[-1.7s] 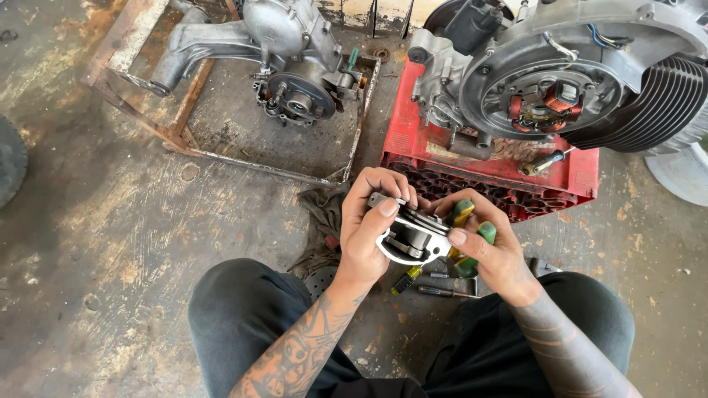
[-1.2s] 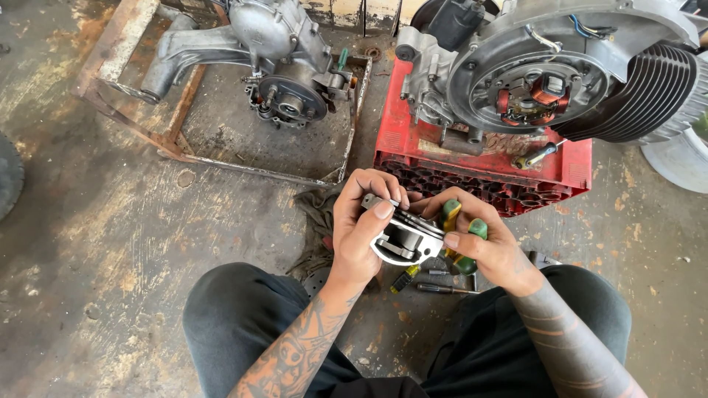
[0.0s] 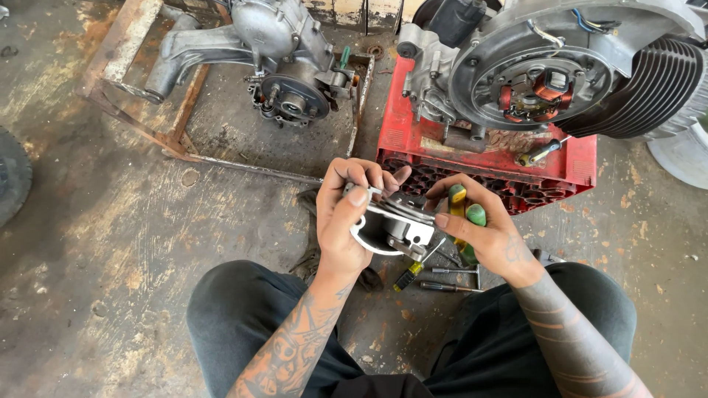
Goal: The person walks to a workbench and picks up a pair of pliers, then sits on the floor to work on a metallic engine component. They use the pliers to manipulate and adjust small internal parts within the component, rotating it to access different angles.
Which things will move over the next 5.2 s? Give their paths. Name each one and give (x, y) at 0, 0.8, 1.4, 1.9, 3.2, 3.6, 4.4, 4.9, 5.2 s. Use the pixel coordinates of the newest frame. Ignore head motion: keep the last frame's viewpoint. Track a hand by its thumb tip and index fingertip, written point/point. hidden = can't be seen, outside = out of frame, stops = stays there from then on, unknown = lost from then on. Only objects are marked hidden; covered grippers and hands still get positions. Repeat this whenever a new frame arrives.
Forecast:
silver metal engine component: (394, 224) (409, 230) (404, 228) (418, 221) (376, 252) (380, 247) stops
green and yellow pliers: (462, 223) (461, 227) (459, 231) (453, 230) (583, 324) (592, 275) (512, 273) (536, 296) (527, 283)
long steel punch: (446, 287) (446, 287) (446, 287) (446, 287) (446, 287) (446, 287) (456, 287) (462, 286) (454, 297)
left hand: (362, 190)/(363, 187) (392, 191)/(392, 192) (387, 191)/(385, 191) (431, 206)/(408, 206) (370, 244)/(364, 239) (422, 233)/(425, 222) (482, 266)/(480, 260) (436, 293)/(438, 284) (432, 300)/(434, 292)
right hand: (435, 218)/(427, 194) (444, 223)/(428, 207) (435, 231)/(421, 210) (424, 212)/(428, 210) (607, 291)/(601, 291) (601, 269)/(607, 251) (526, 298)/(531, 258) (523, 317)/(540, 298) (515, 304)/(529, 287)

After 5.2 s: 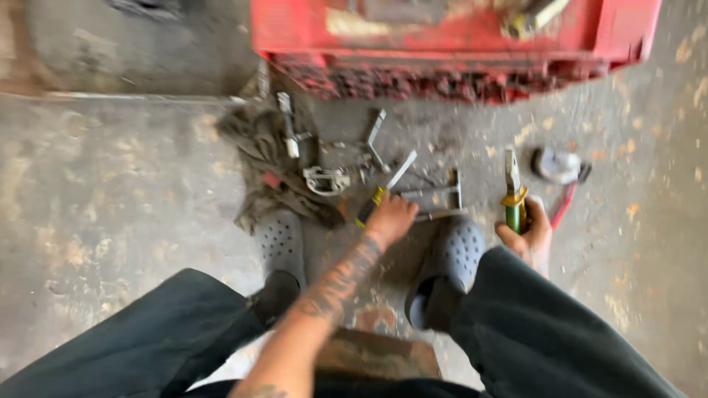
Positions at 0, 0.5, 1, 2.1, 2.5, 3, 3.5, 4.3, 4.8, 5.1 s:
green and yellow pliers: (513, 199) (534, 187) (416, 141) (340, 155) (343, 152) (346, 152) (345, 153) (386, 166) (354, 207) (362, 198)
long steel punch: (429, 216) (366, 214) (288, 164) (294, 165) (295, 165) (297, 165) (298, 164) (304, 177) (317, 185) (307, 183)
left hand: (406, 220)/(406, 211) (341, 204)/(364, 197) (297, 181)/(300, 153) (307, 178)/(301, 151) (306, 177)/(302, 151) (308, 178)/(304, 151) (308, 177)/(304, 153) (313, 188)/(310, 165) (313, 203)/(321, 172) (320, 201)/(321, 173)
right hand: (495, 228)/(515, 203) (515, 227)/(516, 194) (411, 194)/(406, 164) (324, 189)/(329, 156) (326, 189)/(333, 155) (330, 190)/(336, 155) (328, 192)/(333, 156) (376, 202)/(377, 156) (383, 235)/(362, 188) (392, 229)/(353, 185)

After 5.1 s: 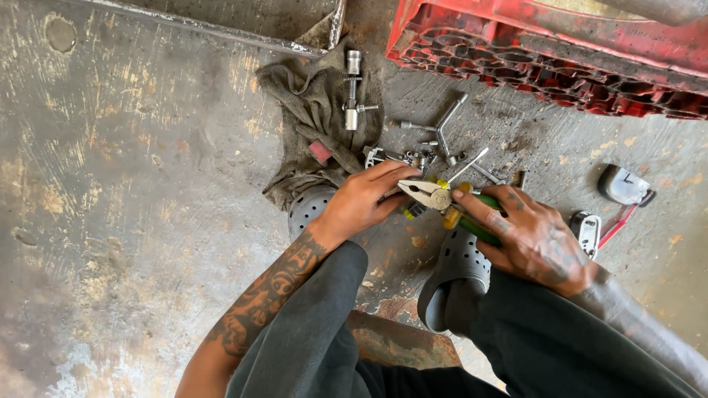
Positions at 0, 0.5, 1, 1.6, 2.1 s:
silver metal engine component: (379, 158) (379, 158) (379, 158) (403, 159) (420, 158)
green and yellow pliers: (454, 206) (453, 208) (498, 168) (478, 173) (478, 173)
long steel punch: (400, 181) (381, 175) (361, 169) (335, 149) (341, 154)
left hand: (401, 199)/(417, 170) (405, 202)/(421, 172) (366, 169)/(359, 141) (318, 134)/(313, 125) (321, 145)/(319, 139)
right hand: (483, 247)/(458, 194) (475, 243)/(466, 200) (494, 197)/(515, 150) (403, 197)/(404, 150) (428, 200)/(429, 189)

